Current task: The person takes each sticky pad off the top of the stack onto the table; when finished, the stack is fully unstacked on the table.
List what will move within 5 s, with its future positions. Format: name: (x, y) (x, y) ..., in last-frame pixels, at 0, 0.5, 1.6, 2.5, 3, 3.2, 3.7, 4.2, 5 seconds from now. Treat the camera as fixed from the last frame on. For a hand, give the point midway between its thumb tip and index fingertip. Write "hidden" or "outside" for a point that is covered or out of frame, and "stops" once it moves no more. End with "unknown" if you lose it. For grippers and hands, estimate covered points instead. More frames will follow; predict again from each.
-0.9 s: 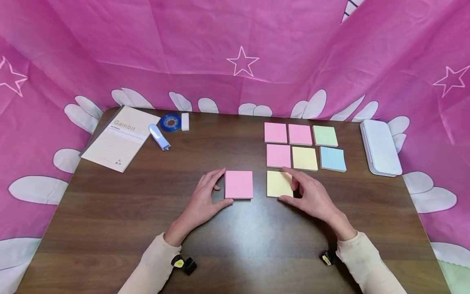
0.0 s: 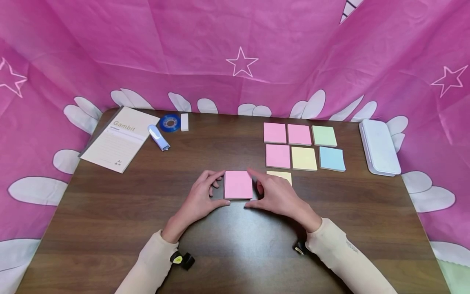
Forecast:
pink sticky pad: (238, 185) (239, 185) (303, 184) (308, 187) stops
blue sticky pad: hidden hidden (239, 187) (239, 187) (239, 187) (239, 187) (239, 187) (241, 189) (249, 161)
right hand: (238, 187) (236, 185) (298, 186) (304, 187) (292, 184) (275, 184) (243, 189) (239, 190) (247, 163)

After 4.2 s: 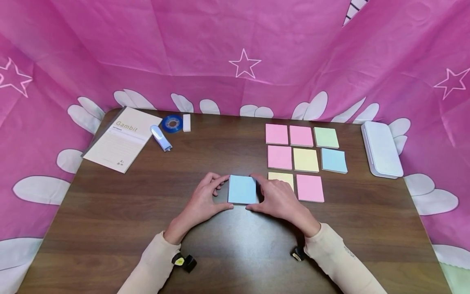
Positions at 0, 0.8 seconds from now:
blue sticky pad: (242, 189) (251, 162)
right hand: (241, 191) (248, 164)

